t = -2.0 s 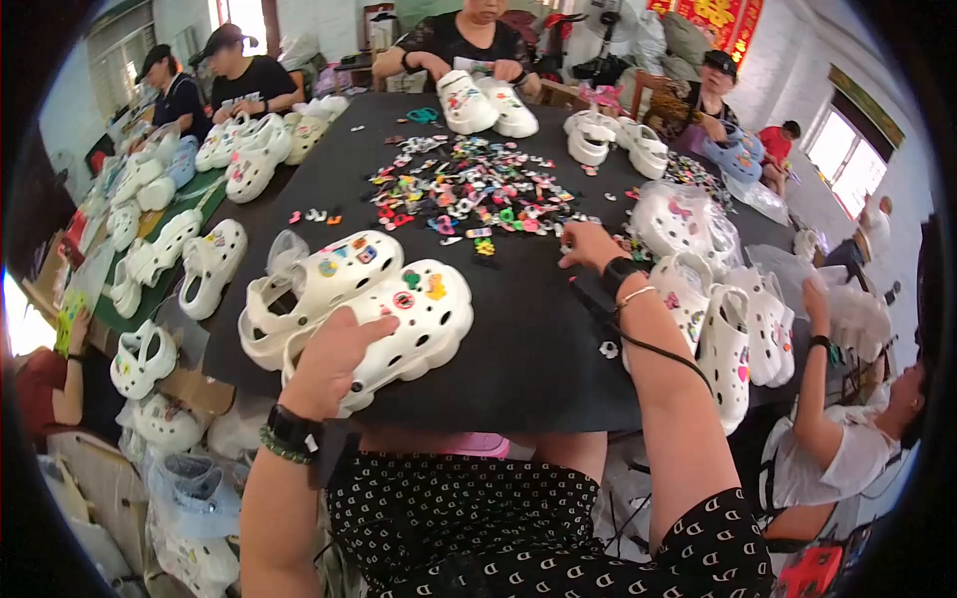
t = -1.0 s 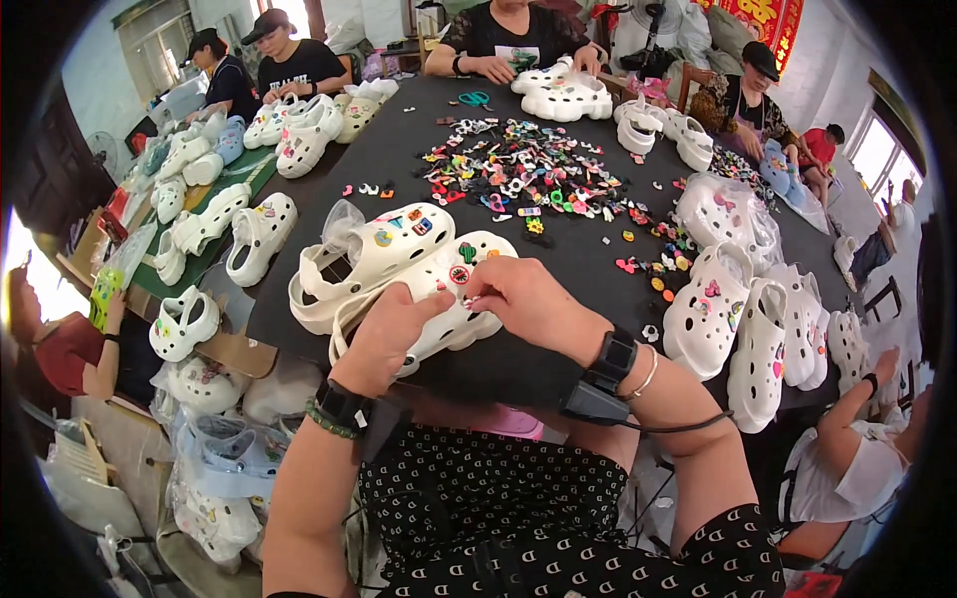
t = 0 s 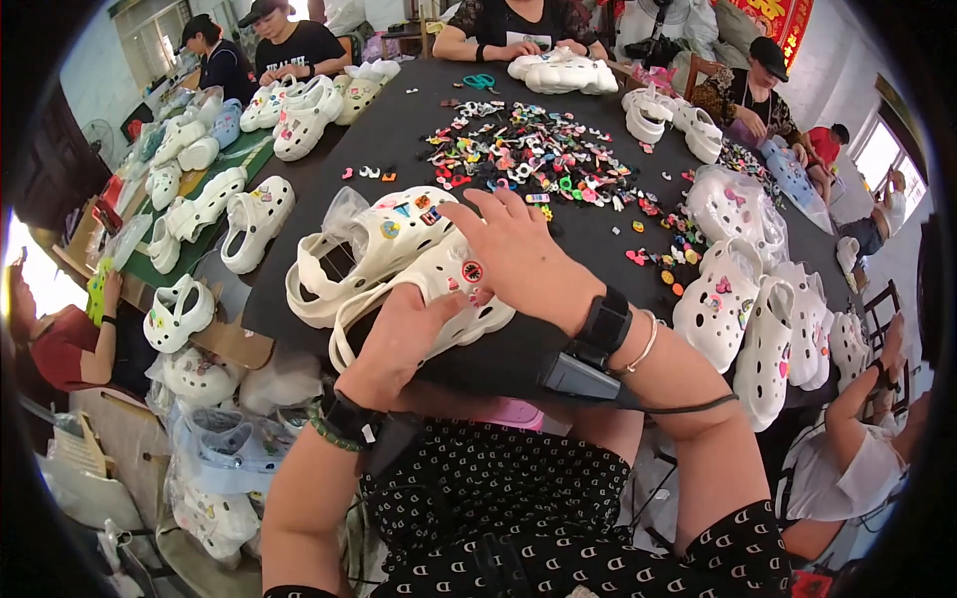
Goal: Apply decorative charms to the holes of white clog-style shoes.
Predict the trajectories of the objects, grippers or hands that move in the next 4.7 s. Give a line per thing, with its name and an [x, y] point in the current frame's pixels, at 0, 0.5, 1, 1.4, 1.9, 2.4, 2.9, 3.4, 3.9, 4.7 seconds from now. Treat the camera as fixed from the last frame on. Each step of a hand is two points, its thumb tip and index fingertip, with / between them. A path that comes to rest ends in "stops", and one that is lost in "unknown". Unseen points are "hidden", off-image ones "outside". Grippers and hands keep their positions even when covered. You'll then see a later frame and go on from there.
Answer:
white clog with cactus and orange charms: [446, 296] [435, 301] [444, 302] [407, 325] [411, 301] [417, 308] stops
white clog with blue and orange charms: [377, 242] [377, 242] [377, 242] [377, 242] [386, 224] [432, 227] [431, 231] [437, 232] stops
pink flower charm: hidden hidden hidden [437, 332] [426, 311] stops
small dark multicolored charm: hidden hidden hidden hidden hidden hidden [597, 199] [565, 187] [464, 221] [461, 225]
left hand: [462, 300]/[464, 276] [465, 306]/[467, 277] [458, 303]/[460, 284] [412, 319]/[365, 316] [369, 211]/[328, 227] [423, 213]/[388, 229] [426, 210]/[389, 224] [421, 201]/[395, 224] [431, 207]/[406, 224] [434, 210]/[408, 226]
right hand: [486, 278]/[452, 210] [486, 292]/[440, 224] [486, 313]/[463, 240] [457, 360]/[443, 272] [462, 331]/[449, 252] [611, 227]/[616, 214] [598, 221]/[609, 208] [573, 192]/[577, 184] [470, 228]/[469, 216] [470, 227]/[452, 183]

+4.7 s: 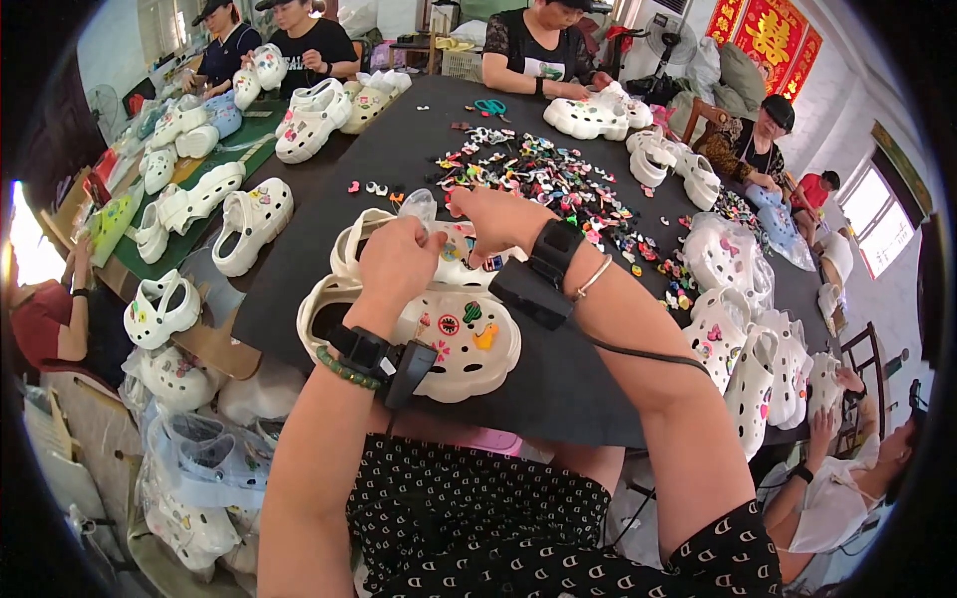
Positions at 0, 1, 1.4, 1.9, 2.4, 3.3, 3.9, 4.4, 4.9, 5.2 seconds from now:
white clog with cactus and orange charms: [425, 338] [425, 338] [425, 338] [413, 339] [357, 293] hidden hidden hidden hidden hidden
white clog with blue and orange charms: [446, 254] [448, 256] [446, 255] [432, 256] [354, 213] hidden hidden hidden hidden hidden
white clog with butterfly and rainbow charms: [716, 335] [716, 335] [716, 335] [716, 335] [716, 335] [716, 335] [716, 335] [716, 335] [709, 354] [721, 348]
white clog with pink heart charm: [751, 389] [751, 389] [751, 389] [751, 389] [751, 389] [751, 389] [751, 389] [751, 389] [734, 406] [766, 346]
pink flower charm: [440, 351] [440, 351] [440, 351] [429, 348] [380, 295] hidden hidden hidden hidden hidden
left hand: [445, 237]/[416, 250] [438, 231]/[413, 246] [428, 249]/[403, 247] [343, 306]/[363, 264] [303, 266]/[295, 246] [380, 295]/[366, 262] [423, 328]/[413, 301] unknown
right hand: [478, 257]/[463, 211] [516, 284]/[532, 245] [530, 357]/[540, 334] [528, 358]/[534, 336] [542, 359]/[546, 338] [541, 356]/[547, 336] [682, 336]/[696, 320] [722, 378]/[732, 323] [726, 349]/[724, 327] [735, 321]/[727, 315]

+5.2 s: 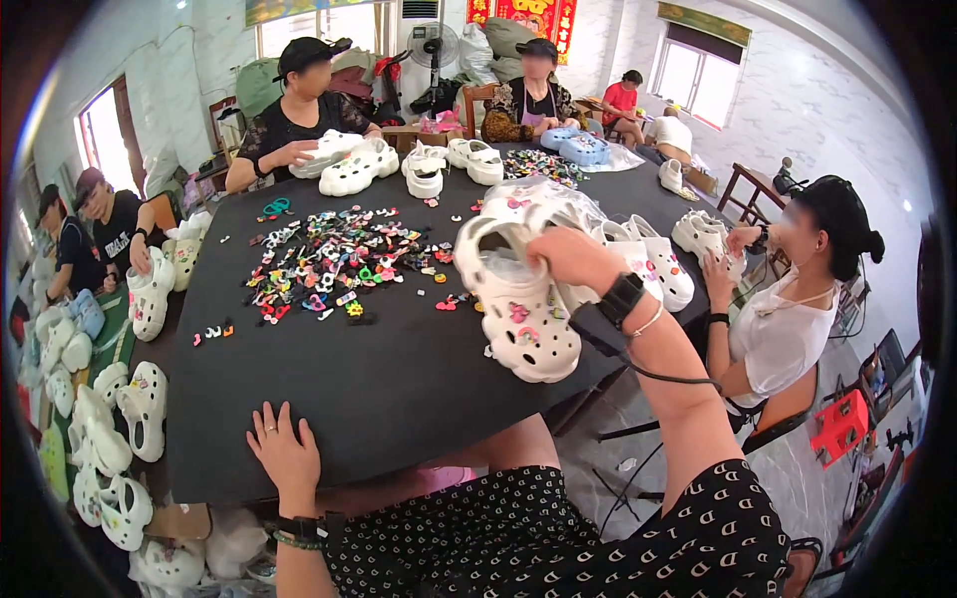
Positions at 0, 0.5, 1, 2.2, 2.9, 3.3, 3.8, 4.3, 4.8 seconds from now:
white clog with butterfly and rainbow charms: [519, 302] [302, 420] [315, 444] [289, 428] [294, 445] [294, 445] [292, 444] [292, 446] [301, 441]
white clog with pink heart charm: [574, 269] [348, 315] [344, 358] [312, 352] [297, 366] stops
left hand: [299, 424]/[281, 406] [216, 423]/[194, 397] [269, 390]/[252, 375] [284, 361]/[256, 374] [277, 380]/[254, 403] [276, 380]/[255, 402] [274, 382]/[251, 402] [274, 381]/[256, 396] [280, 380]/[269, 375]
right hand: [547, 264]/[536, 264] [292, 378]/[290, 374] [327, 410]/[295, 375] [348, 453]/[325, 384] [445, 346]/[445, 337] [469, 301]/[472, 287] [461, 320]/[465, 302] [442, 306]/[447, 300] [417, 315]/[417, 316]

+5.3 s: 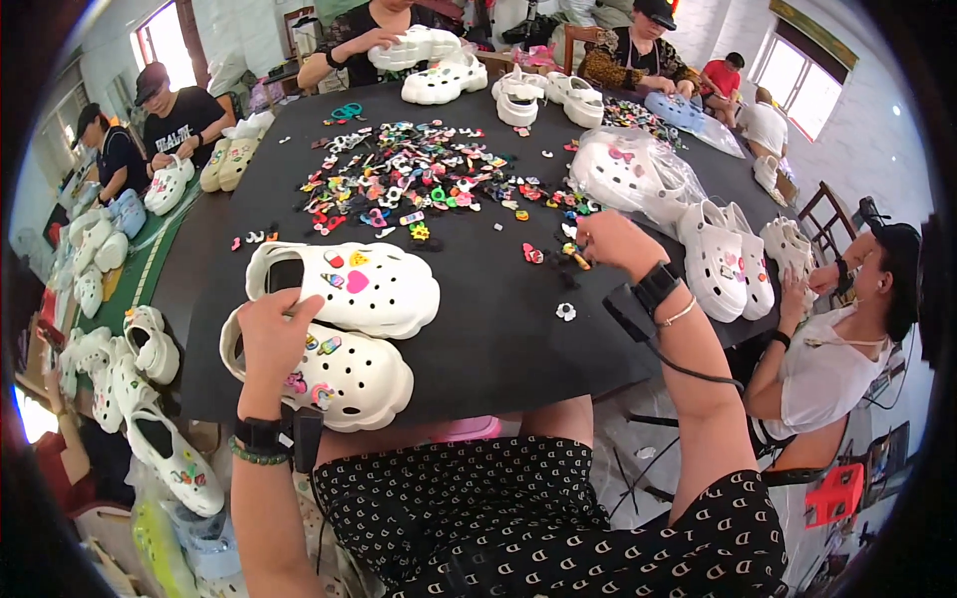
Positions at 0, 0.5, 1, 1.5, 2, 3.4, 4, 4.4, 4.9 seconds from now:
blue sneaker charm: hidden hidden hidden [582, 209] [545, 236] [349, 298] [368, 312] [377, 307] [377, 310]
left hand: [315, 301]/[301, 301] [316, 300]/[302, 306] [312, 302]/[300, 303] [318, 300]/[300, 305] [321, 297]/[301, 307] [333, 295]/[311, 318] [332, 296]/[317, 310] stops
right hand: [590, 253]/[586, 245] [584, 221]/[586, 216] [566, 225]/[572, 211] [590, 220]/[582, 208] [551, 231]/[542, 232] [371, 296]/[368, 280] [385, 300]/[383, 297] [397, 296]/[364, 251] [398, 302]/[341, 239]

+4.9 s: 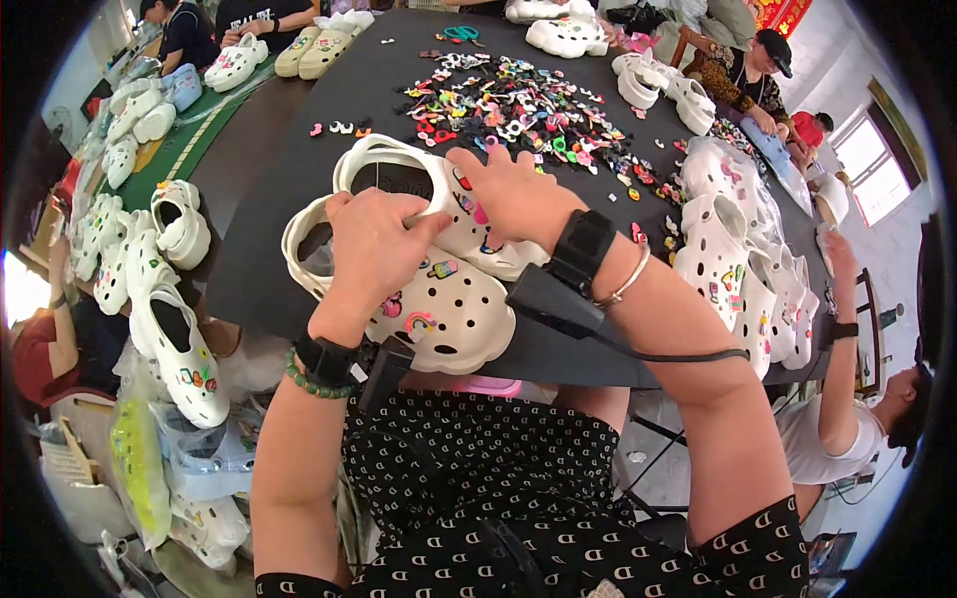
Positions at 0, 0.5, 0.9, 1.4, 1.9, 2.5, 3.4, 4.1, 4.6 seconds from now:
white clog with pink heart charm: [449, 206] [455, 206] [450, 206] [457, 208] [462, 210] [474, 203] [459, 194] stops
blue sneaker charm: [490, 245] [500, 253] [490, 248] [507, 232] stops
left hand: [444, 219]/[417, 235] [441, 228]/[417, 236] [441, 221]/[414, 228] [437, 210]/[403, 225] [429, 210]/[392, 224] [438, 213]/[401, 223] [444, 209]/[408, 221] [435, 196]/[424, 205] [405, 169]/[422, 211]
right hand: [499, 242]/[454, 158] [502, 256]/[465, 154] [493, 247]/[464, 151] [586, 189]/[577, 149] [675, 203]/[673, 200] [649, 214]/[656, 197] [457, 293]/[449, 281] [446, 285]/[443, 274] [443, 289]/[430, 226]

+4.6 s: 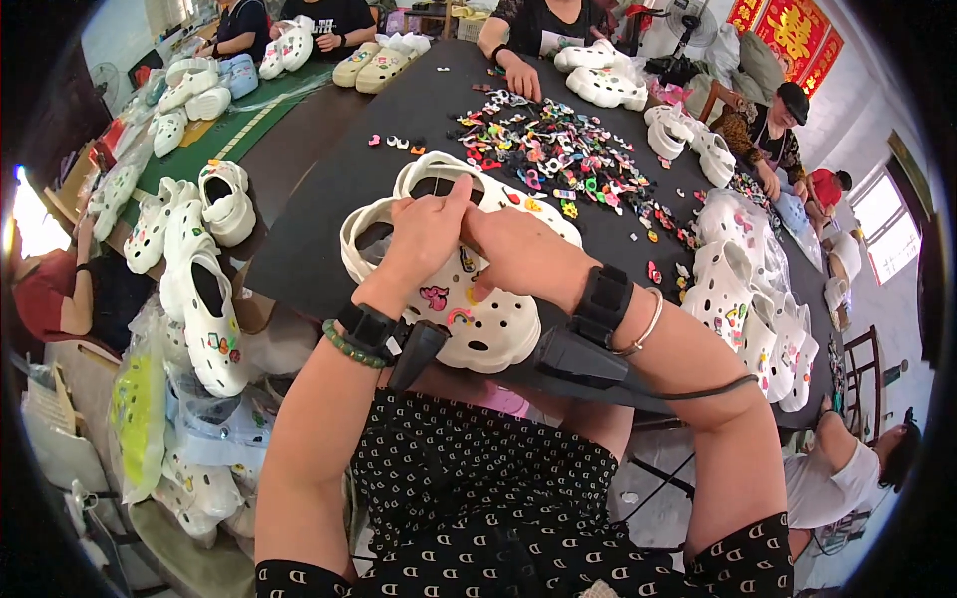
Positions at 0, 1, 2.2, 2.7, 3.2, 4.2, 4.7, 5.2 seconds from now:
white clog with butterfly and rainbow charms: [456, 299] [451, 301] [440, 290] [448, 303] [322, 210] [268, 124] stops
white clog with pink heart charm: [501, 206] [493, 206] [501, 221] [487, 224] [301, 144] [281, 95] stops
white clog with green and red charms: [214, 324] [214, 324] [214, 324] [214, 324] [214, 324] [214, 324] [217, 328] [171, 140]
blue sneaker charm: [544, 245] [544, 245] [544, 245] [535, 238] [331, 113] hidden hidden hidden
small yellow charm: [474, 293] [468, 295] [460, 291] [484, 295] [346, 162] hidden hidden hidden
left hand: [462, 181]/[468, 223] [453, 248]/[427, 246] [380, 236]/[438, 186] [398, 244]/[408, 228] [267, 214]/[257, 194] [187, 208]/[165, 204] [231, 304]/[177, 286] [159, 144]/[126, 161]
right hand: [479, 292]/[475, 235] [475, 299]/[462, 243] [583, 322]/[584, 310] [591, 323]/[591, 315] [590, 325]/[590, 315] [593, 328]/[593, 318] stops

